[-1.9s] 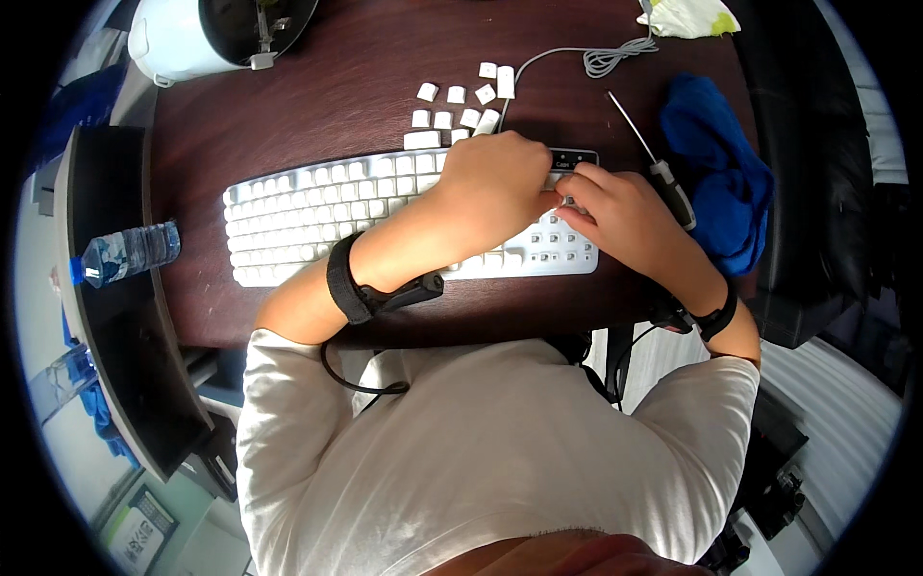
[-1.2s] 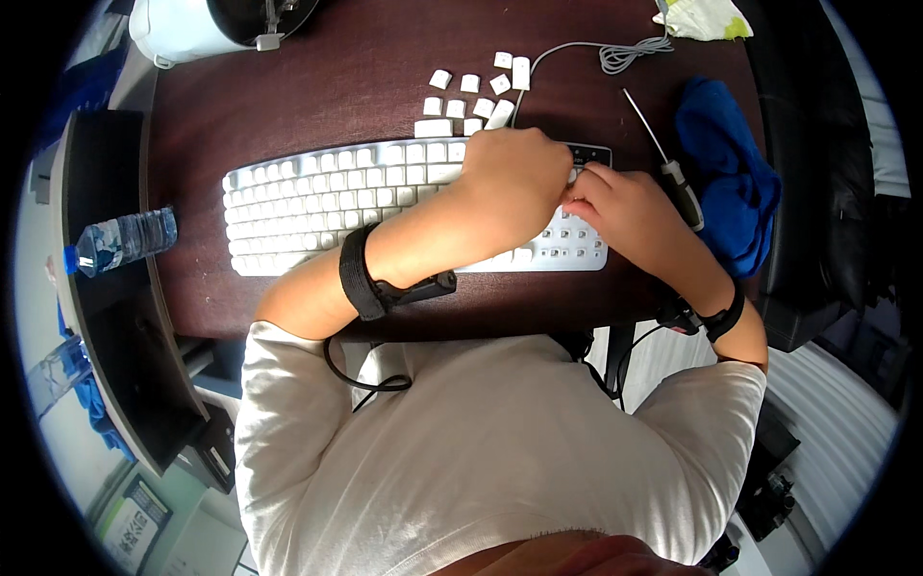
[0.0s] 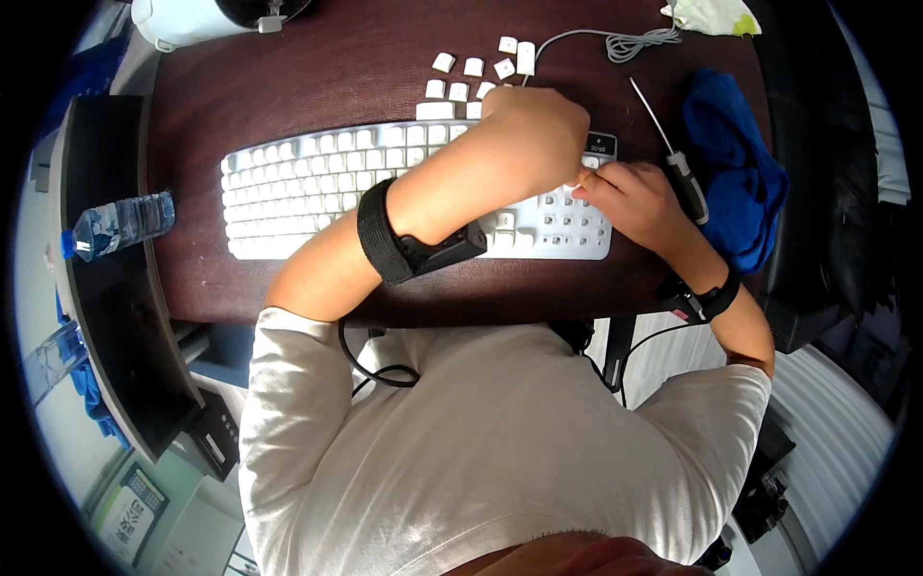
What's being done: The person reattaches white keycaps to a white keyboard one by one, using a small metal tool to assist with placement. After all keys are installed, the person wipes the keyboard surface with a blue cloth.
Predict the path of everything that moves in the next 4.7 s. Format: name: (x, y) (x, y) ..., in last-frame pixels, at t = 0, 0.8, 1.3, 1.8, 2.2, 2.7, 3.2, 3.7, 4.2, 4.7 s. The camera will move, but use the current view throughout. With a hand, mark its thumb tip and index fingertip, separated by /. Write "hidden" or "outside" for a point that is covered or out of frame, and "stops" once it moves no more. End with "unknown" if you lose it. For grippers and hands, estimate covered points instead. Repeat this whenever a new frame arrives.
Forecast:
small white keycap: (508, 45) (508, 45) (508, 45) (509, 35) (593, 123) (589, 145) (601, 133) (620, 143) (624, 145) (610, 161)
left hand: (570, 175)/(548, 154) (563, 151)/(541, 142) (572, 181)/(572, 168) (564, 177)/(551, 164) (569, 175)/(552, 160) (560, 165)/(545, 158) (591, 140)/(585, 114) (608, 149)/(634, 133) (602, 146)/(623, 126) (606, 174)/(604, 154)
right hand: (579, 198)/(582, 183) (617, 155)/(618, 149) (565, 47)/(573, 35) (511, 42)/(517, 28) (614, 144)/(616, 131) (613, 166)/(612, 144) (607, 144)/(599, 137) (625, 139)/(611, 158) (626, 143)/(612, 157) (611, 169)/(604, 182)

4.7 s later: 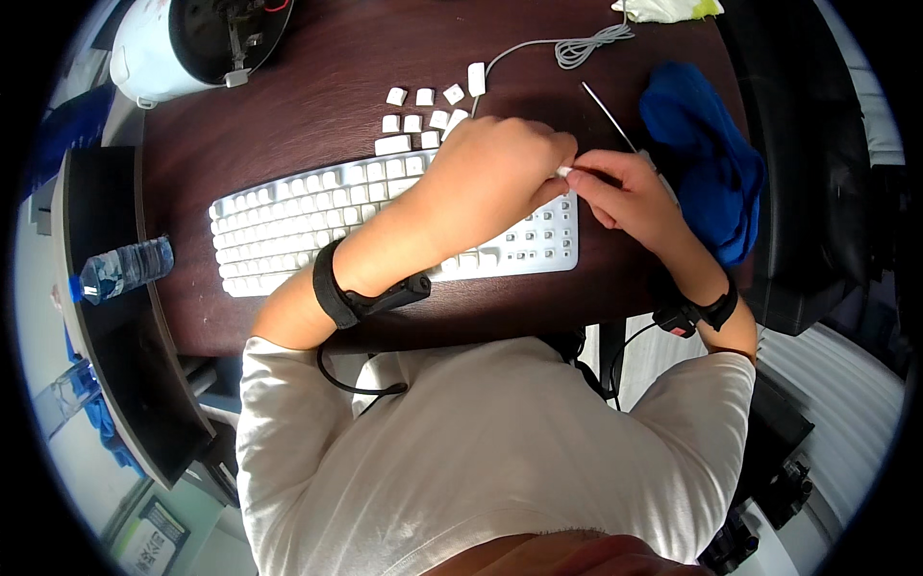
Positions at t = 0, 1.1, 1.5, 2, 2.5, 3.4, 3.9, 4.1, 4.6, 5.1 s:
small white keycap: (564, 171) (551, 193) (555, 194) (551, 196) (548, 191) (549, 190) (545, 194) stops
left hand: (562, 185)/(558, 165) (532, 208)/(540, 195) (522, 208)/(530, 197) (539, 206)/(543, 193) (532, 207)/(526, 198) (536, 205)/(537, 194) (535, 207)/(535, 195) (527, 207)/(523, 198) (522, 212)/(520, 209) (492, 163)/(485, 157)
right hand: (569, 179)/(566, 192) (549, 200)/(554, 201) (552, 201)/(559, 203) (549, 197)/(556, 204) (545, 197)/(557, 206) (544, 201)/(555, 204) (545, 197)/(557, 205) (544, 195)/(560, 199) (546, 190)/(552, 187) (568, 104)/(586, 109)

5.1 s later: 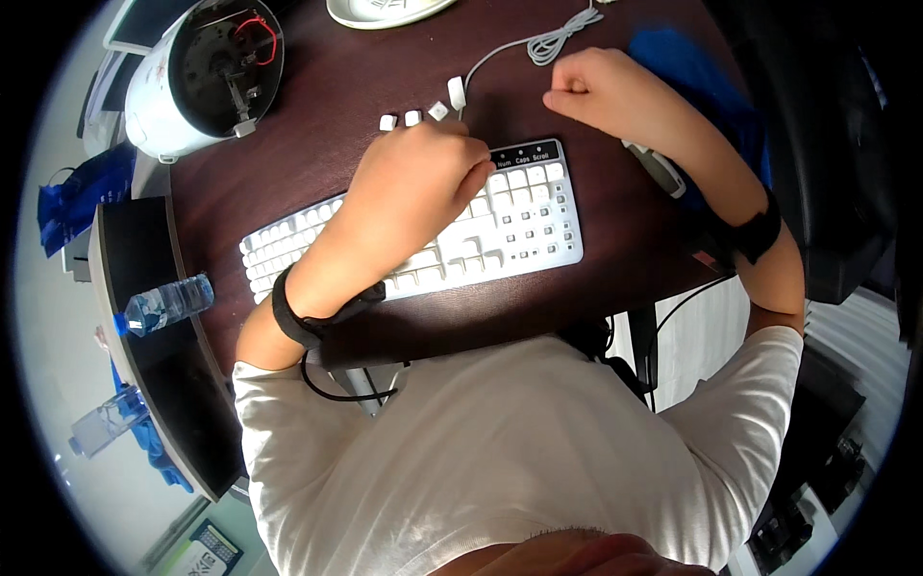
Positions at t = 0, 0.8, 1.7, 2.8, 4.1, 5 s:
long white keycap: (456, 92) (479, 94) (565, 193) (563, 198) stops
left hand: (479, 169)/(474, 165) (513, 203)/(492, 189) (512, 228)/(554, 203) (507, 228)/(550, 193) (510, 230)/(556, 198) (511, 225)/(558, 193)
right hand: (545, 99)/(566, 100) (484, 94)/(515, 102) (567, 198)/(578, 204) (565, 204)/(577, 213) stops

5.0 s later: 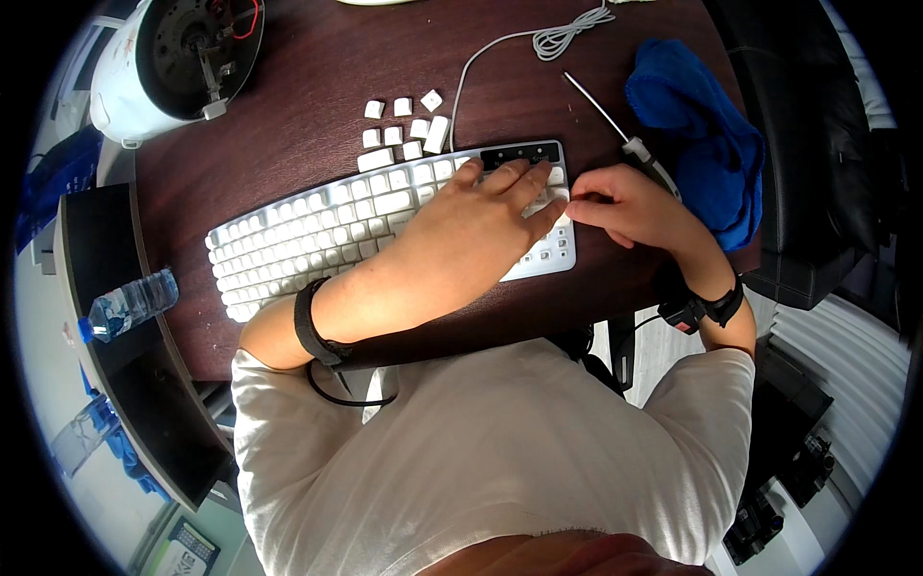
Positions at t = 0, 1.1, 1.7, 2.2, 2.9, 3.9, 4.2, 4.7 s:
small white keycap: (431, 99) (431, 99) (431, 99) (431, 99) (431, 99) (548, 216) (543, 216) (542, 223)
left hand: (504, 229)/(555, 198) (506, 228)/(554, 194) (509, 229)/(551, 199) (488, 235)/(539, 203) (442, 241)/(477, 212) (477, 242)/(535, 202) (478, 237)/(536, 203) (484, 238)/(538, 207)
right hand: (567, 213)/(573, 223) (562, 207)/(591, 235) (572, 206)/(587, 234) (581, 219)/(603, 232) (463, 96)/(444, 74) (559, 228)/(560, 212) stops

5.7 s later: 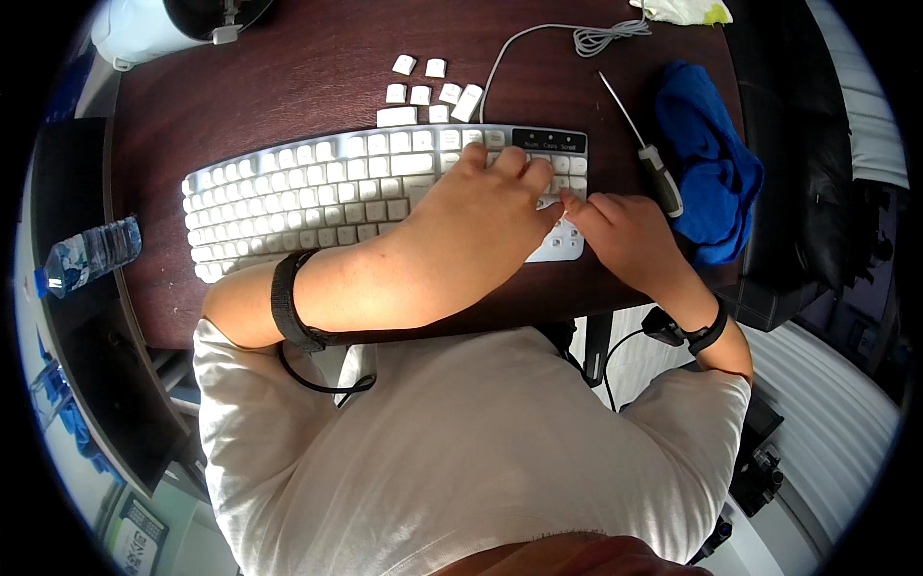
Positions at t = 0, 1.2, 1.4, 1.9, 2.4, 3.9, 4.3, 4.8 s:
small white keycap: (436, 68) (436, 68) (436, 68) (436, 68) (436, 68) (436, 68) (442, 70) (546, 210)
left hand: (502, 218)/(558, 194) (507, 225)/(547, 199) (508, 225)/(543, 200) (506, 227)/(549, 193) (507, 230)/(545, 193) (487, 228)/(535, 194) (475, 233)/(526, 193) (473, 227)/(520, 197)
right hand: (576, 222)/(565, 201) (568, 224)/(570, 206) (566, 224)/(571, 209) (573, 225)/(568, 212) (571, 218)/(563, 200) (467, 75)/(468, 49) (453, 79)/(456, 61) (550, 222)/(554, 204)

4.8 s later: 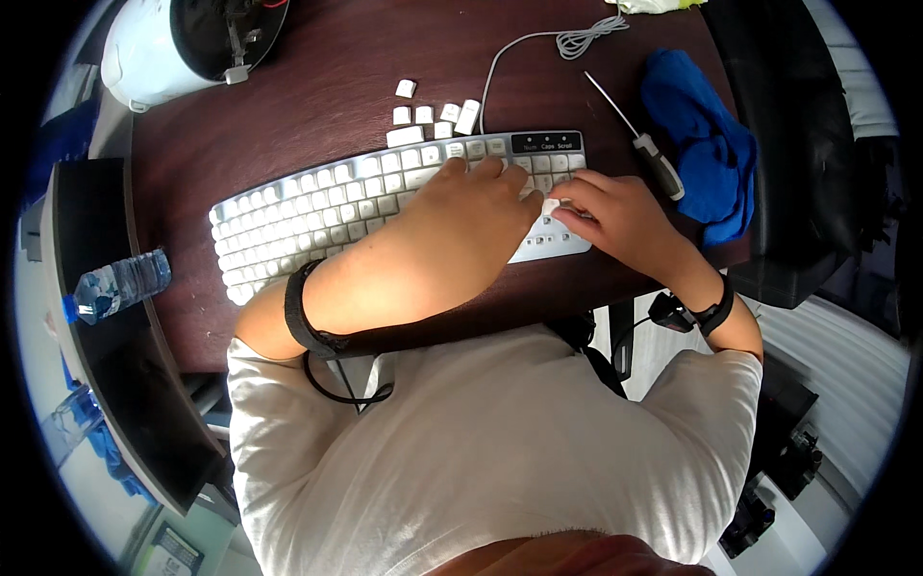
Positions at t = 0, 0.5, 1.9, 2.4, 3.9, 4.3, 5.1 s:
small white keycap: (405, 88) (405, 88) (405, 88) (405, 88) (405, 88) (403, 89) (530, 205)
left hand: (485, 229)/(526, 197) (498, 223)/(547, 191) (493, 219)/(551, 193) (499, 221)/(547, 194) (477, 229)/(511, 205) (480, 233)/(503, 217) (463, 221)/(505, 209)
right hand: (557, 217)/(558, 200) (554, 215)/(556, 198) (550, 214)/(550, 195) (551, 213)/(548, 196) (457, 87)/(461, 68) (412, 96)/(419, 78) (534, 217)/(547, 200)

